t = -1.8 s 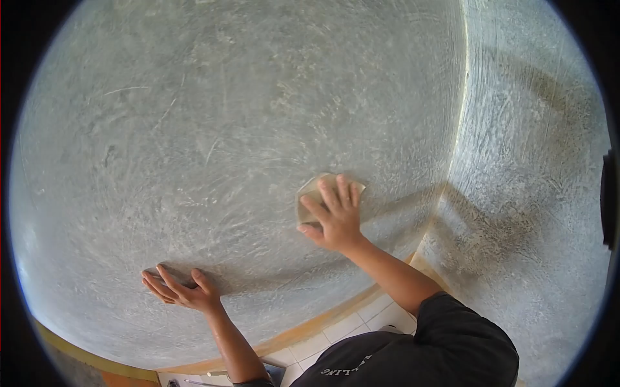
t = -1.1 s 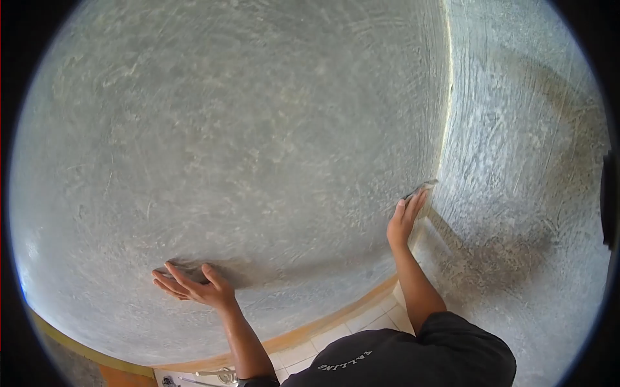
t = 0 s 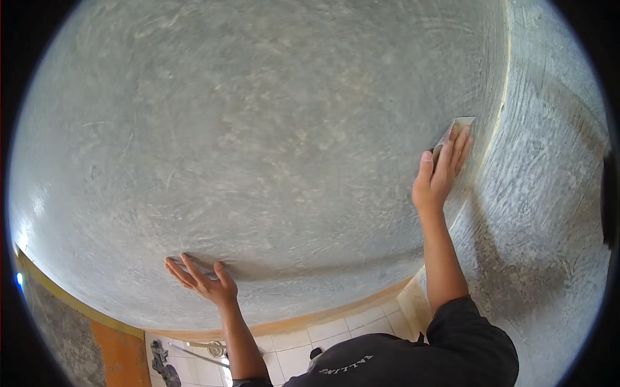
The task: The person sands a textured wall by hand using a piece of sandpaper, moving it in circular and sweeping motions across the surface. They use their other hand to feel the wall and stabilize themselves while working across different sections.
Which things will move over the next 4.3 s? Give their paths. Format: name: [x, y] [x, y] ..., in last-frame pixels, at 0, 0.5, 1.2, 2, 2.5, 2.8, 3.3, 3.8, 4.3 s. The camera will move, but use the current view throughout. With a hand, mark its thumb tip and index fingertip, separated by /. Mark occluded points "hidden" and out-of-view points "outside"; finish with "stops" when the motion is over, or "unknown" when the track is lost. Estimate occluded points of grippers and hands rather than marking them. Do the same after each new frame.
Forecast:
beige sandpaper sheet: [453, 138] [297, 223] [296, 251] [461, 187] [465, 184] [438, 173] [265, 223] [180, 237] [334, 170]
left hand: [216, 263]/[181, 254] [168, 273]/[139, 264] [168, 279]/[145, 268] [254, 252]/[215, 244] [263, 256]/[226, 244] [193, 267]/[162, 258] [168, 277]/[143, 269] [168, 278]/[141, 270] [215, 270]/[180, 263]
right hand: [425, 152]/[452, 126] [259, 244]/[275, 210] [269, 267]/[272, 245] [435, 201]/[459, 179] [444, 191]/[468, 180] [405, 186]/[438, 170] [231, 247]/[242, 214] [175, 266]/[154, 242] [291, 211]/[295, 168]

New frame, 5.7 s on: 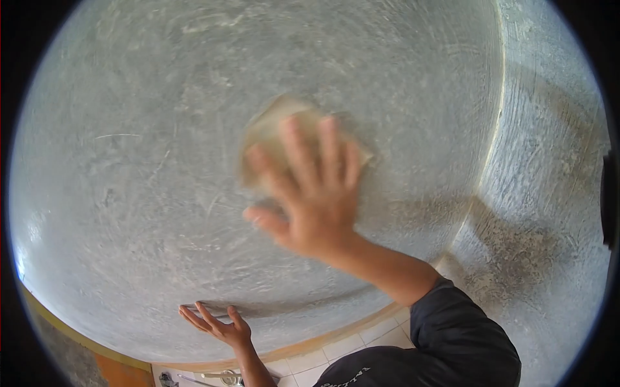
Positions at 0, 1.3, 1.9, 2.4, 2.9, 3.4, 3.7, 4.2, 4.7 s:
beige sandpaper sheet: [298, 148] [495, 66] [143, 197] [217, 295] [280, 315] [213, 264] [142, 170] [261, 272] [269, 239]
left hand: [229, 307]/[196, 302] [268, 293]/[227, 292] unknown
right hand: [249, 214]/[252, 148] [475, 72]/[489, 53] [158, 257]/[116, 217] [222, 312]/[197, 298] [286, 326]/[267, 319] [215, 289]/[188, 269] [145, 214]/[128, 164] [243, 292]/[244, 269] [237, 267]/[244, 230]

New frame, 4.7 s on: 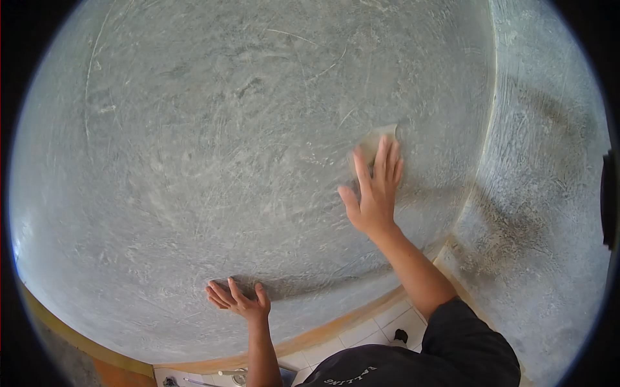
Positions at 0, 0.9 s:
beige sandpaper sheet: [376, 153] [390, 223]
right hand: [338, 187]/[354, 148] [360, 235]/[381, 214]

